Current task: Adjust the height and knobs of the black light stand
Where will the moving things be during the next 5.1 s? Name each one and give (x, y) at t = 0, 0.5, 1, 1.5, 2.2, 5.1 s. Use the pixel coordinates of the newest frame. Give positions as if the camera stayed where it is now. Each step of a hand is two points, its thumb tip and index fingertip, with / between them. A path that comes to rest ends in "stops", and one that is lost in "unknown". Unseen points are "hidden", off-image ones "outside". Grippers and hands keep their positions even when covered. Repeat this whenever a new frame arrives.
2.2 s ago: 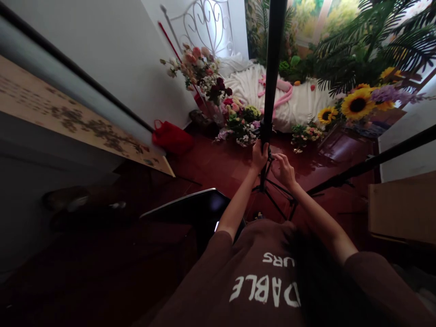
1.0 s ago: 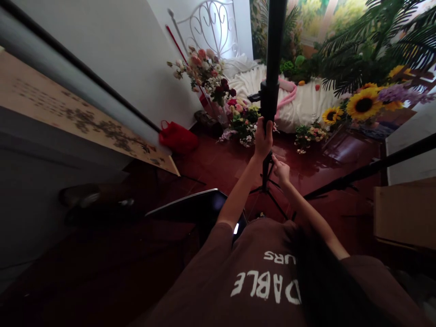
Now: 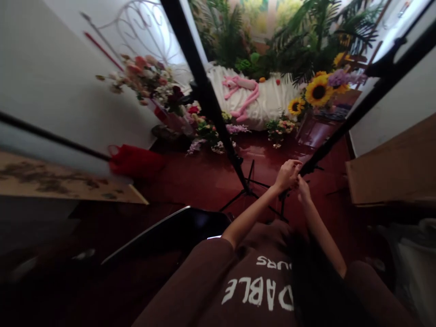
black light stand: (227, 144) (227, 144) (227, 144) (227, 144) (227, 144) (226, 134)
black light stand: (322, 151) (330, 143) (328, 144) (327, 144) (331, 143) (325, 151)
left hand: (300, 165)/(302, 165) (317, 164)/(316, 160) (316, 165)/(315, 160) (316, 165)/(315, 160) (316, 165)/(315, 159) (232, 149)/(235, 148)
right hand: (296, 172)/(294, 180) (320, 164)/(319, 171) (320, 166)/(320, 169) (322, 170)/(320, 168) (330, 135)/(333, 136) (251, 164)/(250, 172)

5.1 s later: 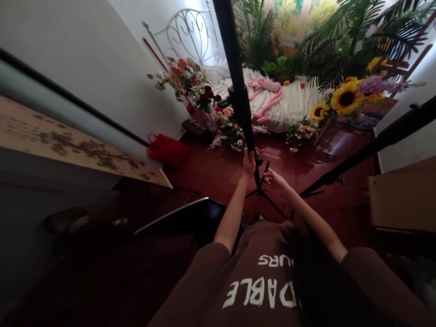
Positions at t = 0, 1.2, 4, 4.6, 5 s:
left hand: (252, 151)/(254, 150) (253, 151)/(254, 150) (252, 161)/(253, 159) (280, 178)/(282, 179) (327, 177)/(328, 171)
right hand: (268, 167)/(266, 175) (255, 148)/(256, 138) (258, 161)/(262, 164) (299, 188)/(299, 189) (339, 200)/(335, 201)

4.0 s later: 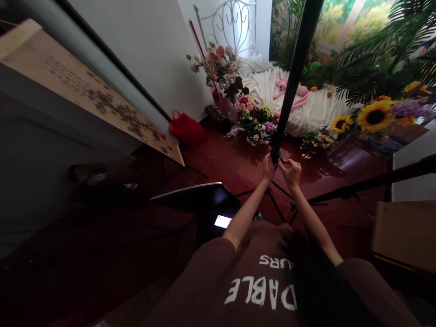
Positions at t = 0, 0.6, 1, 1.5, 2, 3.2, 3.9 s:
black light stand: (368, 183) (368, 183) (371, 175) (374, 174) (371, 176) (380, 180) (372, 180)
left hand: (271, 157)/(272, 156) (294, 180)/(295, 182) (345, 191)/(346, 184) (355, 191)/(353, 187) (357, 191)/(353, 188) (359, 197)/(354, 187) (355, 194)/(352, 187)
right hand: (279, 159)/(282, 163) (314, 194)/(312, 196) (352, 217)/(346, 216) (359, 199)/(356, 199) (357, 200)/(359, 200) (380, 175)/(417, 157) (358, 202)/(377, 188)

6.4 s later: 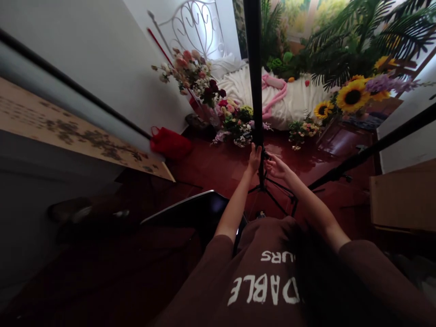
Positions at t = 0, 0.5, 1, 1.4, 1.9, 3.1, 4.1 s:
black light stand: (354, 161) (354, 161) (354, 161) (354, 161) (354, 161) (354, 161) (363, 152)
right hand: (268, 154)/(263, 158) (264, 153)/(266, 156) (267, 159)/(262, 159) (266, 161)/(262, 160) (264, 158)/(267, 156) (269, 165)/(269, 167) (349, 174)/(346, 178)

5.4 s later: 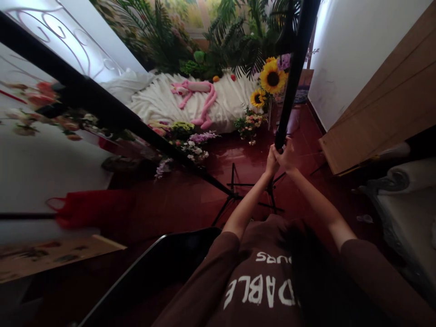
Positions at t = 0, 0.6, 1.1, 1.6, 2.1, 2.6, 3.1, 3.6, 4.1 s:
black light stand: (180, 159) (180, 159) (180, 159) (180, 159) (180, 159) (180, 159) (180, 159) (180, 159) (169, 149)
left hand: (281, 149)/(278, 144) (280, 148)/(280, 145) (280, 148)/(279, 147) (280, 149)/(280, 147) (281, 149)/(280, 147) (281, 148)/(280, 147) (251, 170)/(251, 168) (177, 165)/(186, 161) (181, 160)/(191, 161)
right hand: (273, 144)/(279, 134) (275, 108)/(287, 95) (281, 123)/(296, 101) (288, 160)/(288, 148) (287, 152)/(290, 143) (287, 147)/(288, 146) (282, 163)/(286, 161) (253, 181)/(253, 180) (208, 168)/(199, 176)

